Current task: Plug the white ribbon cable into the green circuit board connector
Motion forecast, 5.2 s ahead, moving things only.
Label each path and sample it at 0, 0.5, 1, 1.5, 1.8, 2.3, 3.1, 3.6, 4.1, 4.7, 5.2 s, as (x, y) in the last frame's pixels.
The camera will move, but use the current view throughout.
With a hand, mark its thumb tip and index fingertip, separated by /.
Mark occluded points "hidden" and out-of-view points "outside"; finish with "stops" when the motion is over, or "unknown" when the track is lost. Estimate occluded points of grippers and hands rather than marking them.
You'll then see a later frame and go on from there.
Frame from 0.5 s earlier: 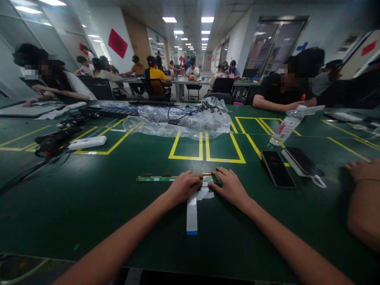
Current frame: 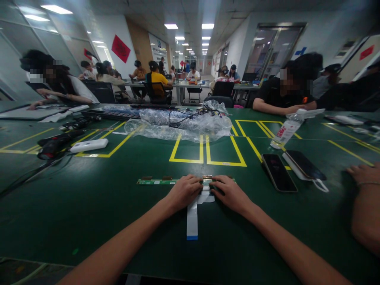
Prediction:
long green circuit board: (186, 182) (178, 185) (98, 191) (88, 194) (82, 195) (82, 195) (82, 195) (81, 197) (126, 191) (187, 183) (184, 185)
white ribbon cable with blue tip: (192, 211) (184, 215) (108, 207) (129, 210) (143, 213) (196, 215) (194, 215) (198, 214) (198, 214) (197, 214) (193, 214)
left hand: (200, 190)/(205, 189) (190, 196)/(198, 188) (110, 193)/(111, 185) unknown
right hand: (214, 190)/(209, 185) (217, 188)/(210, 184) (217, 189)/(210, 186) (217, 189)/(210, 186) (217, 189)/(211, 186) (215, 191)/(212, 180) (212, 193)/(210, 180) (215, 193)/(212, 180) (215, 193)/(213, 180) (213, 192)/(213, 176) (209, 191)/(208, 177)

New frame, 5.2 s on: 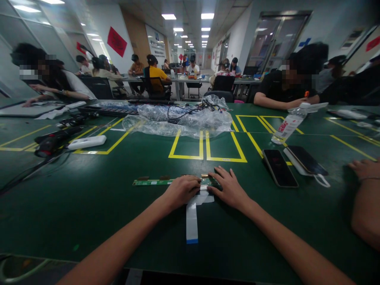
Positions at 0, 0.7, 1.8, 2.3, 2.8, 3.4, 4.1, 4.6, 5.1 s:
long green circuit board: (182, 182) (182, 184) (121, 188) (77, 192) (80, 191) (80, 191) (80, 191) (80, 191) (107, 192)
white ribbon cable with blue tip: (192, 211) (191, 211) (135, 206) (102, 203) (156, 204) (198, 211) stops
left hand: (199, 189)/(203, 189) (198, 188)/(201, 190) (140, 191)/(140, 181) (102, 195)/(93, 188) (161, 189)/(163, 176) (206, 200)/(210, 184) (181, 188)/(179, 175) unknown
right hand: (209, 187)/(208, 174) (209, 187)/(209, 174) (216, 183)/(211, 173) (215, 184)/(210, 175) (215, 183)/(210, 175) (214, 188)/(210, 176) (214, 189)/(209, 177) unknown

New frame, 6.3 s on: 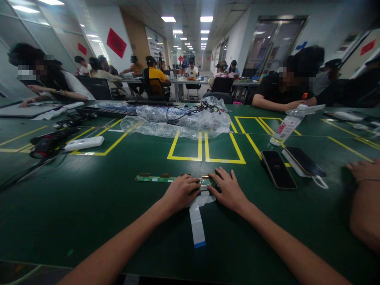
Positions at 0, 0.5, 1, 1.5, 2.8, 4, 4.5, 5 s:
long green circuit board: (183, 180) (183, 181) (184, 181) (184, 182) (184, 182) (184, 182) (183, 183) (175, 185)
white ribbon cable with blue tip: (195, 215) (189, 213) (189, 212) (190, 211) (188, 211) (190, 211) (190, 212) (182, 217)
left hand: (198, 191)/(203, 188) (197, 189)/(203, 188) (198, 189)/(202, 190) (198, 189)/(202, 190) (198, 189)/(201, 189) (198, 188)/(200, 189) (199, 190)/(201, 188) (193, 199)/(198, 186)
right hand: (210, 187)/(209, 174) (208, 189)/(207, 174) (208, 188)/(208, 175) (208, 187)/(208, 175) (213, 197)/(203, 191) (213, 195)/(204, 188) (214, 193)/(206, 184) (217, 188)/(209, 179)

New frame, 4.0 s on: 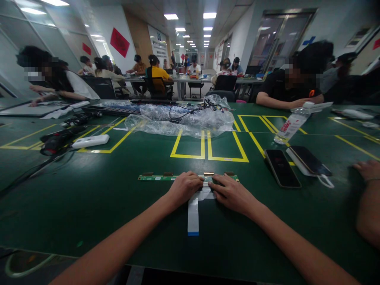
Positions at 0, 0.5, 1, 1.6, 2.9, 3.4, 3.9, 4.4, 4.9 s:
long green circuit board: (188, 178) (188, 178) (180, 180) (96, 187) (95, 188) (99, 188) (174, 178) (181, 175) (186, 176)
white ribbon cable with blue tip: (194, 207) (194, 207) (187, 212) (115, 203) (198, 202) (199, 204) (199, 205) (197, 204) (195, 204)
left hand: (202, 185)/(203, 186) (203, 187)/(204, 185) (196, 196)/(201, 183) (114, 187)/(107, 181) (190, 183)/(190, 171) (121, 187)/(114, 177) (199, 194)/(200, 178) (191, 185)/(197, 179) (198, 184)/(203, 180)
right hand: (217, 192)/(208, 184) (218, 190)/(210, 181) (221, 185)/(213, 176) (218, 186)/(211, 179) (219, 190)/(210, 185) (218, 190)/(210, 184) (217, 192)/(211, 186) (215, 193)/(208, 185) (213, 194)/(206, 185)

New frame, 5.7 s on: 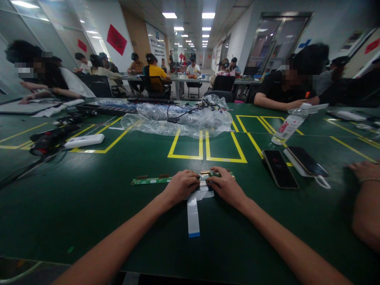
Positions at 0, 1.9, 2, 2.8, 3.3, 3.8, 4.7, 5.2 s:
long green circuit board: (183, 179) hidden (87, 189) (89, 188) (89, 188) (90, 190) (189, 177) (187, 178)
white ribbon cable with blue tip: (192, 207) hidden (114, 200) (194, 209) (194, 207) (193, 208) (194, 213) (189, 208)
right hand: (210, 182)/(206, 180) (214, 188)/(211, 187) (214, 188)/(210, 187) (215, 188)/(209, 183) (216, 188)/(210, 186) (216, 189)/(209, 186) (214, 192)/(205, 186) (210, 187)/(206, 184)

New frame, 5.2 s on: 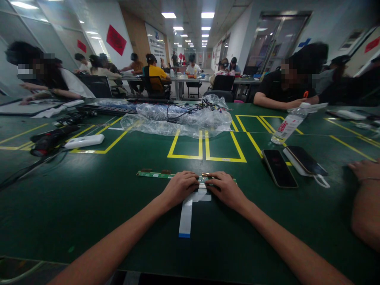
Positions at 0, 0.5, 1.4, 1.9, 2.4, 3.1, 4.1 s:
long green circuit board: (185, 177) (185, 179) (178, 179) (106, 187) (92, 186) stops
white ribbon cable with blue tip: (188, 207) (188, 207) (182, 211) (119, 201) (115, 199) (191, 207) (194, 209)
left hand: (198, 186)/(199, 185) (197, 185)/(198, 186) (194, 193)/(197, 185) (124, 186)/(123, 177) (113, 187)/(104, 177) (197, 192)/(201, 182) (200, 193)/(205, 183)

